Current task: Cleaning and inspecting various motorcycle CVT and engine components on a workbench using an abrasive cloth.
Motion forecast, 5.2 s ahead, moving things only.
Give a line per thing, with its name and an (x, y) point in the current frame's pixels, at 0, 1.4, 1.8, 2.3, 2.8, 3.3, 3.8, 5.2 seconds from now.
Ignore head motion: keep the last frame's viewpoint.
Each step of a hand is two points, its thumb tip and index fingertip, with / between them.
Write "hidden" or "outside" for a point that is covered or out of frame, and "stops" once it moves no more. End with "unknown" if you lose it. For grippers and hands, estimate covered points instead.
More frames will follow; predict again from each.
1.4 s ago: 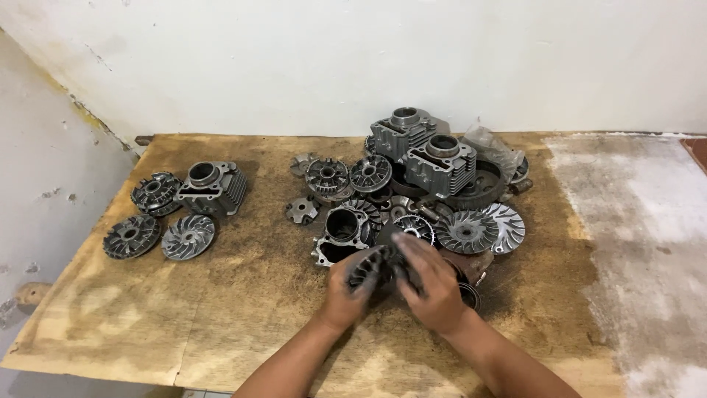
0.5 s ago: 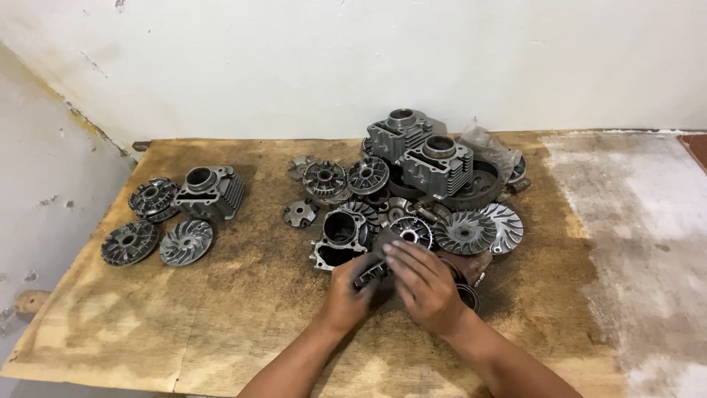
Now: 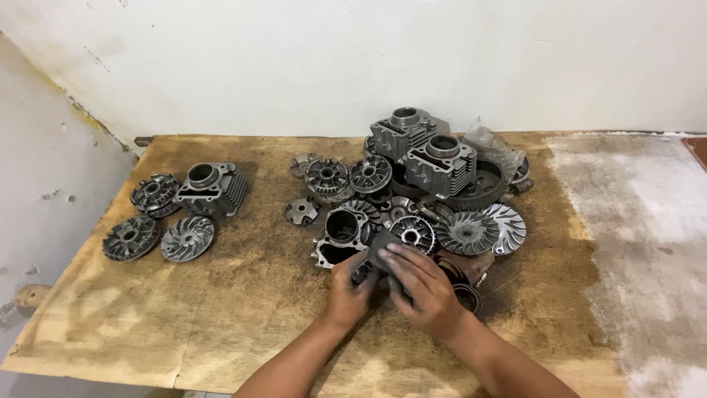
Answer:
silver finned CVT pulley disc: (373, 269) (367, 261) (368, 261) (366, 261) (374, 271) (370, 272) (368, 269) (356, 253)
dark gray abrasive cloth: (386, 252) (398, 243) (396, 244) (404, 258) (389, 248) (389, 252) (387, 250) (399, 271)
left hand: (378, 274)/(381, 256) (370, 267)/(372, 247) (373, 266)/(374, 249) (371, 263)/(373, 263) (385, 277)/(389, 257) (379, 271)/(384, 262) (376, 270)/(380, 258) (350, 251)/(352, 246)
right hand: (385, 279)/(387, 258) (420, 268)/(401, 243) (417, 266)/(400, 245) (398, 272)/(402, 243) (402, 266)/(391, 255) (395, 274)/(389, 257) (387, 277)/(386, 256) (390, 286)/(396, 257)

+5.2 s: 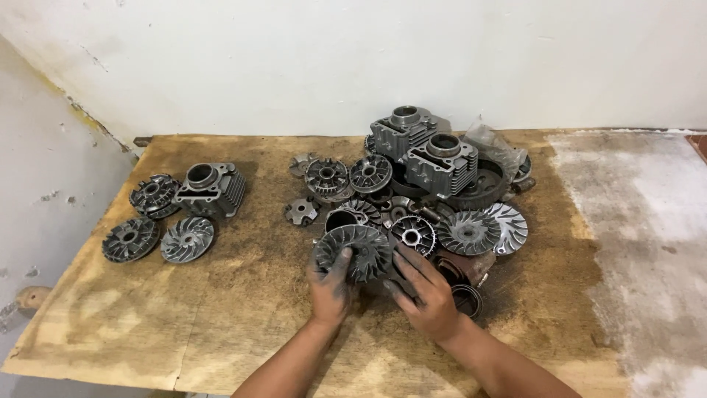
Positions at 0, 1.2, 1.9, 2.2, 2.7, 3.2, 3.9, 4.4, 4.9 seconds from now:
silver finned CVT pulley disc: (353, 253) (365, 265) (349, 250) (359, 259) (354, 249) (355, 248) (374, 267) stops
dark gray abrasive cloth: (398, 271) (396, 261) (396, 278) (398, 278) (393, 279) (387, 286) (406, 266) (400, 278) (368, 284)
left hand: (348, 251)/(350, 246) (367, 263)/(365, 253) (342, 247)/(339, 239) (358, 256)/(356, 242) (349, 249)/(344, 233) (348, 249)/(347, 229) (374, 267)/(376, 254) (388, 276)/(353, 236) (328, 239)/(362, 237)
right hand: (388, 285)/(394, 256) (393, 283)/(393, 254) (386, 293)/(386, 255) (383, 292)/(391, 249) (378, 292)/(389, 244) (365, 300)/(390, 245) (400, 276)/(402, 245) (407, 277)/(407, 269) (370, 309)/(366, 288)

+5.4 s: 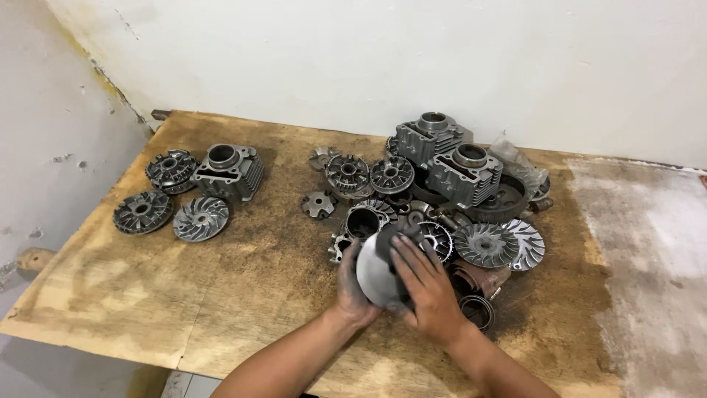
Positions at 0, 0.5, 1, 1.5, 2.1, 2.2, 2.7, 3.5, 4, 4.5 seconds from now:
dark gray abrasive cloth: (395, 245) (380, 271) (381, 266) (372, 275) (387, 258) (395, 253) (403, 256) (404, 255) (398, 261) (399, 260)
left hand: (356, 243)/(386, 238) (348, 242)/(380, 233) (348, 245)/(378, 235) (349, 244)/(383, 230) (352, 244)/(384, 234) (352, 239)/(387, 219) (345, 240)/(382, 230) (355, 247)/(386, 228) (351, 244)/(381, 235) (353, 245)/(381, 235)
right hand: (383, 299)/(392, 250) (369, 313)/(372, 268) (369, 306)/(374, 265) (369, 317)/(369, 276) (372, 304)/(377, 265) (382, 293)/(389, 255) (401, 286)/(402, 255) (389, 289)/(391, 254) (385, 296)/(384, 262) (387, 296)/(385, 260)

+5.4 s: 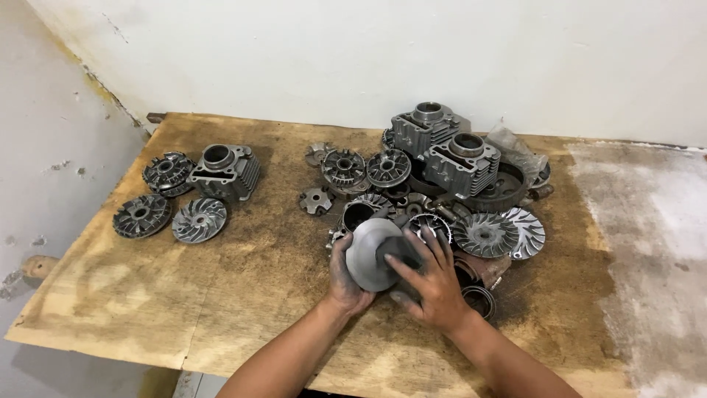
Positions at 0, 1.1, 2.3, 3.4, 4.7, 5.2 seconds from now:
silver finned CVT pulley disc: (379, 254) (383, 258) (393, 263) (373, 253) (373, 243) (404, 250)
dark gray abrasive cloth: (398, 258) (396, 251) (400, 253) (392, 258) (408, 284) (414, 275)
left hand: (349, 237)/(378, 226) (351, 238)/(381, 225) (407, 278)/(402, 235) (341, 244)/(360, 228) (330, 226)/(347, 215) (355, 228)/(391, 213)
right hand: (392, 293)/(385, 258) (387, 290)/(382, 257) (394, 289)/(405, 245) (400, 297)/(407, 257) (428, 286)/(419, 275) (440, 264)/(433, 250)

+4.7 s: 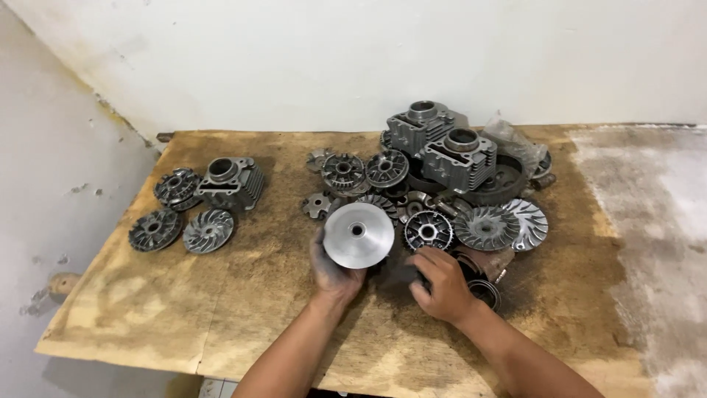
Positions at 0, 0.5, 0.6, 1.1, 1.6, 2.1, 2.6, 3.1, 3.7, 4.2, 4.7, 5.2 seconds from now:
silver finned CVT pulley disc: (358, 234) (386, 237) (396, 232) (373, 238) (319, 259) (233, 266) (180, 241) (177, 222) (184, 224) stops
left hand: (316, 220)/(332, 210) (336, 220)/(373, 205) (353, 222)/(362, 198) (345, 259)/(333, 227) (280, 303)/(268, 259) (190, 308)/(177, 275) (131, 280)/(112, 249) (145, 247)/(128, 228) (151, 243)/(137, 226) (140, 241)/(124, 221) (140, 243)/(124, 224) (327, 290)/(329, 263)
right hand: (414, 273)/(404, 263) (420, 251)/(413, 238) (430, 247)/(422, 240) (403, 257)/(409, 231) (347, 294)/(352, 251) (244, 294)/(248, 256) (194, 262)/(200, 229) (186, 238)/(189, 209) (196, 234)/(202, 213) (188, 234)/(198, 212) (256, 281)/(253, 254) (411, 264)/(401, 241)

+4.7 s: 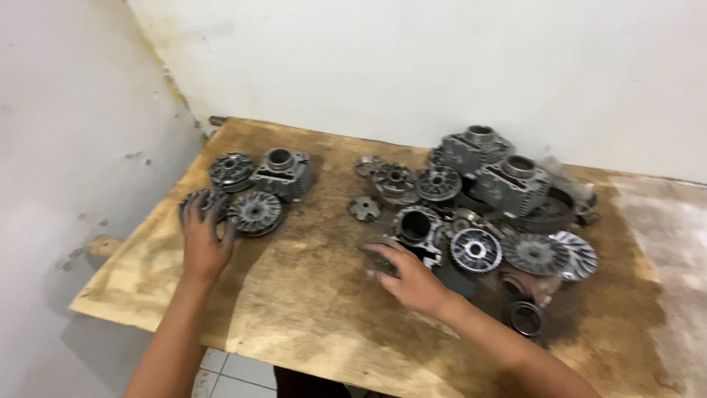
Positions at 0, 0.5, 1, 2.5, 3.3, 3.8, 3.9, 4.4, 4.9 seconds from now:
dull gray finned CVT pulley disc: (536, 253) (536, 253) (534, 250) (499, 239) (499, 241) (501, 241) (501, 240) (472, 242) (435, 242)
left hand: (236, 220)/(225, 199) (448, 290)/(456, 264) (502, 315)/(510, 297) (496, 309)/(495, 274) (506, 221)/(490, 205) (513, 212)/(495, 199) (513, 213)/(496, 199) (460, 213)/(487, 216) (423, 216)/(457, 214)
right hand: (371, 272)/(363, 246) (522, 278)/(514, 254) (551, 265)/(550, 251) (510, 268)/(526, 238) (517, 269)/(542, 236) (516, 267)/(546, 234) (516, 268)/(549, 233) (501, 278)/(532, 235) (487, 295)/(482, 262)

